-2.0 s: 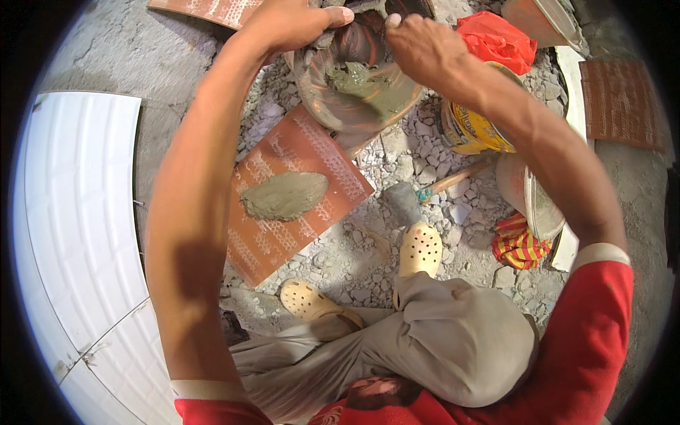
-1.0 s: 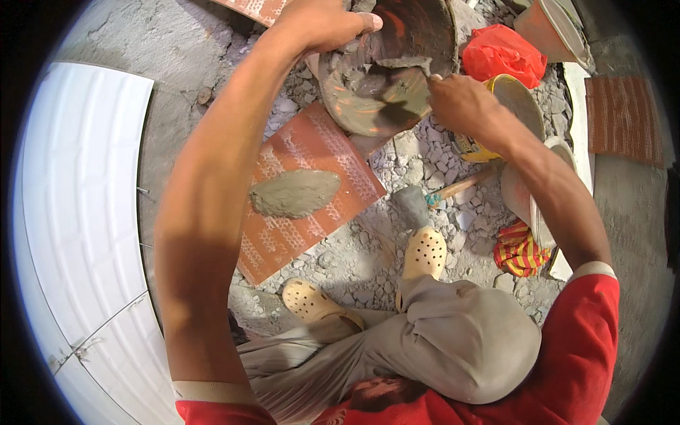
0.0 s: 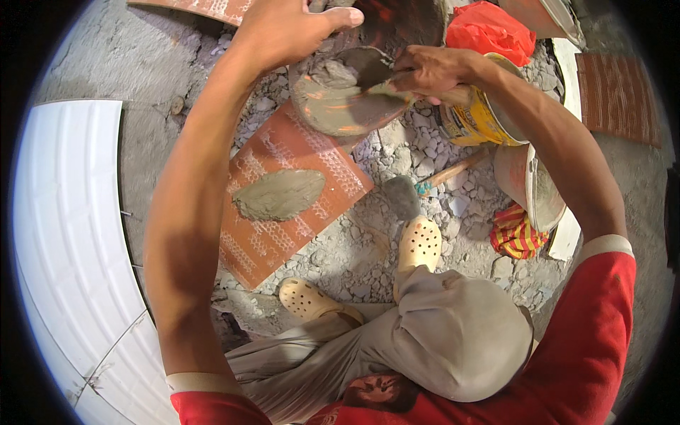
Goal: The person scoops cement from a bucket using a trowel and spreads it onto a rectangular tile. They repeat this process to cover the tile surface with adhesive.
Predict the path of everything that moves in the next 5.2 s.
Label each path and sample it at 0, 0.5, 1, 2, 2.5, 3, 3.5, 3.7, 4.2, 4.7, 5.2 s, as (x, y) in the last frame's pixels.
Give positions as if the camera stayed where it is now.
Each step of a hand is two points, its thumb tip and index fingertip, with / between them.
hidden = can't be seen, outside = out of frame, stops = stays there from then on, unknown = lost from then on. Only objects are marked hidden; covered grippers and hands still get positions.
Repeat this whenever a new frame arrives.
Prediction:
mortar-coated orange bucket with yellow handle: (370, 55) (361, 49) (331, 40) (328, 54) (325, 29) (306, 34) (306, 34) (305, 39) (321, 38) (152, 253) (204, 362)
steel trowel with wooden handle: (380, 76) (355, 89) (345, 102) (324, 186) (422, 58) (376, 95) (434, 77) (366, 65) (448, 127) (536, 57) (332, 6)
left hand: (353, 13)/(319, 5) (334, 17)/outside (268, 14)/(244, 26) (278, 16)/(268, 16) outside/(254, 11) (234, 9)/(232, 25) (242, 9)/(236, 30) (241, 8)/(234, 31) outside/(255, 4) (48, 241)/(80, 246) (189, 393)/(185, 398)
right hand: (395, 88)/(404, 86) (359, 96)/(373, 112) (385, 111)/(364, 133) (360, 230)/(367, 219) (416, 133)/(416, 111) (396, 142)/(399, 117) (434, 143)/(423, 133) (405, 97)/(386, 121) (456, 166)/(445, 180) (523, 109)/(495, 104) (383, 58)/(369, 73)

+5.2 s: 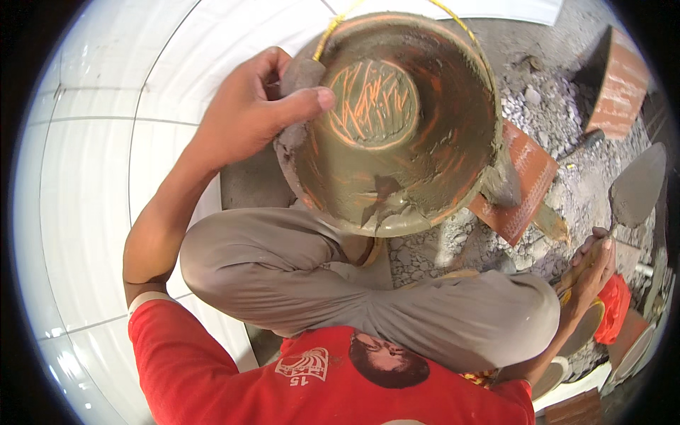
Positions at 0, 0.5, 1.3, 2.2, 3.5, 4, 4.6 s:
mortar-coated orange bucket with yellow handle: (388, 123) (332, 155) (305, 147) (297, 143) (300, 152) (291, 155) (291, 148)
steel trowel with wooden handle: (631, 204) (611, 173) (379, 152) (332, 200) (419, 147) (390, 177) (343, 185)
left hand: (330, 99)/(291, 92) (290, 146)/(261, 139) (298, 147)/(276, 146) (282, 142)/(268, 146) (277, 146)/(265, 146) (262, 146)/(254, 152) (266, 141)/(257, 145)
right hand: (610, 241)/(596, 231) (598, 220)/(590, 220) (393, 166)/(408, 165) (348, 192)/(367, 209) (445, 174)/(453, 169) (408, 195)/(419, 196) (365, 197)/(382, 209)

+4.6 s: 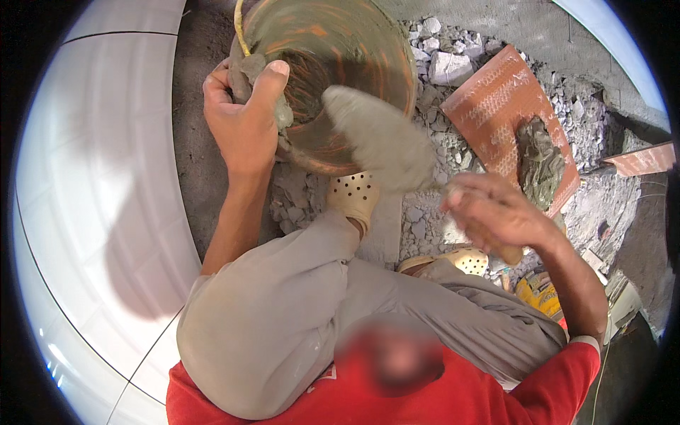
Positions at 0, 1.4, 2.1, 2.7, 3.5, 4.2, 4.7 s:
mortar-coated orange bucket with yellow handle: (324, 80) (322, 85) (314, 79) (317, 81) (337, 97) (352, 115) (340, 93)
steel trowel with wooden handle: (406, 161) (478, 82) (472, 108) (439, 146) (518, 91) (495, 44) (491, 49)
left hand: (281, 62)/(250, 65) (235, 49)/(223, 55) (218, 56)/(229, 52) (231, 55)/(233, 58) (269, 53)/(260, 43) (354, 3)/(361, 6) (261, 138)/(266, 117)
right hand: (454, 198)/(457, 209) (511, 129)/(514, 121) (495, 161)/(495, 168) (470, 204)/(475, 205) (545, 165)/(531, 164) (477, 117)/(486, 110) (449, 189)/(475, 170)

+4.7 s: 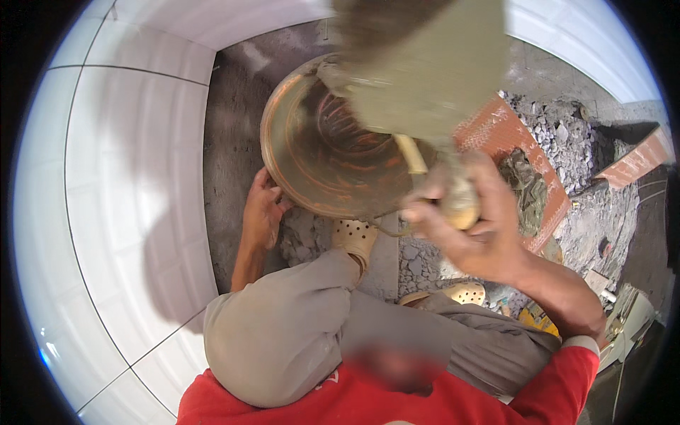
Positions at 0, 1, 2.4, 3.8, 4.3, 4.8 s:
mortar-coated orange bucket with yellow handle: (340, 143) (345, 138) (352, 142) (346, 129) (364, 151) (362, 150)
steel trowel with wooden handle: (436, 96) (489, 104) (444, 222) (439, 200) (449, 160) (392, 194)
left hand: (274, 179)/(279, 162) (245, 113)/(264, 108) (262, 86)/(287, 89) (245, 111)/(273, 104) (291, 116)/(304, 106) (281, 121)/(301, 110)
right hand: (414, 210)/(431, 192) (524, 141)/(533, 136) (475, 238)/(487, 246) (462, 243)/(468, 254) (474, 196)/(478, 180) (409, 206)/(422, 212)

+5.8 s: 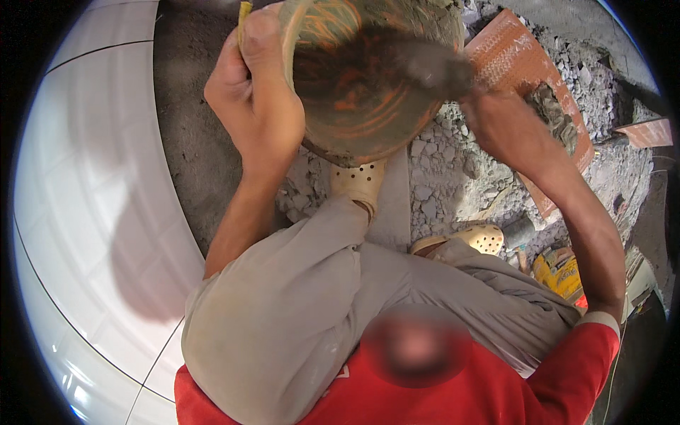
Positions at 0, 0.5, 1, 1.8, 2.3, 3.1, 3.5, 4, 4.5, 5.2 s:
mortar-coated orange bucket with yellow handle: (372, 74) (352, 63) (344, 75) (348, 77) (346, 75) (341, 72) (357, 77) (360, 78) (366, 84) (358, 84)
steel trowel with wooden handle: (448, 74) (388, 93) (345, 51) (355, 106) (357, 100) (350, 66) (341, 114) (331, 109) (351, 128) (390, 115)
left hand: (255, 19)/(286, 14) (230, 4)/(252, 7) outside outside outside outside outside outside outside outside
right hand: (463, 110)/(471, 99) (431, 120)/(434, 106) (390, 136)/(381, 102) (404, 154)/(390, 126) (409, 152)/(392, 120) (389, 123)/(371, 79) (397, 163)/(377, 125) (390, 159)/(372, 122) (416, 176)/(394, 133) (458, 160)/(430, 117)

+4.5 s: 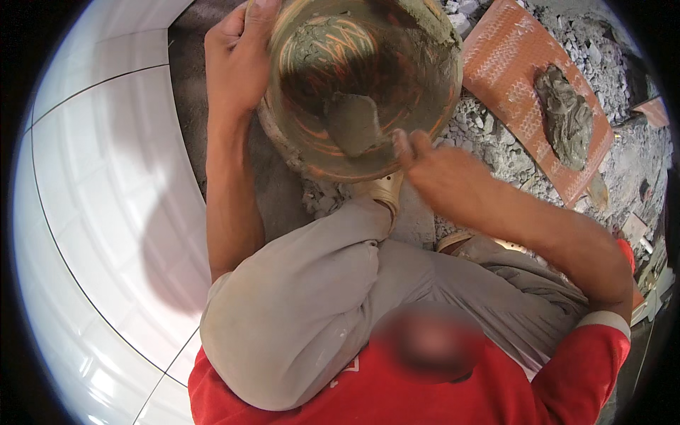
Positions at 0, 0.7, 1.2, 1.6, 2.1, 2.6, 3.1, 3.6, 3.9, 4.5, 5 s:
steel trowel with wooden handle: (361, 130) (398, 113) (383, 102) (369, 111) (384, 50) (370, 59) (380, 42) (382, 55) (393, 46) (390, 36) (384, 52)
left hand: outside/(297, 4) outside/(286, 4) outside/(323, 2) outside/(347, 4) outside/(318, 6) outside/(311, 2) outside stops
right hand: (428, 172)/(403, 130) (470, 152)/(437, 112) (458, 121)/(420, 94) (428, 119)/(404, 101) (423, 105)/(418, 75) (407, 117)/(403, 83) (413, 103)/(410, 72) (421, 112)/(422, 86) (431, 106)/(430, 78) (413, 77)/(422, 69) (421, 114)/(415, 84)

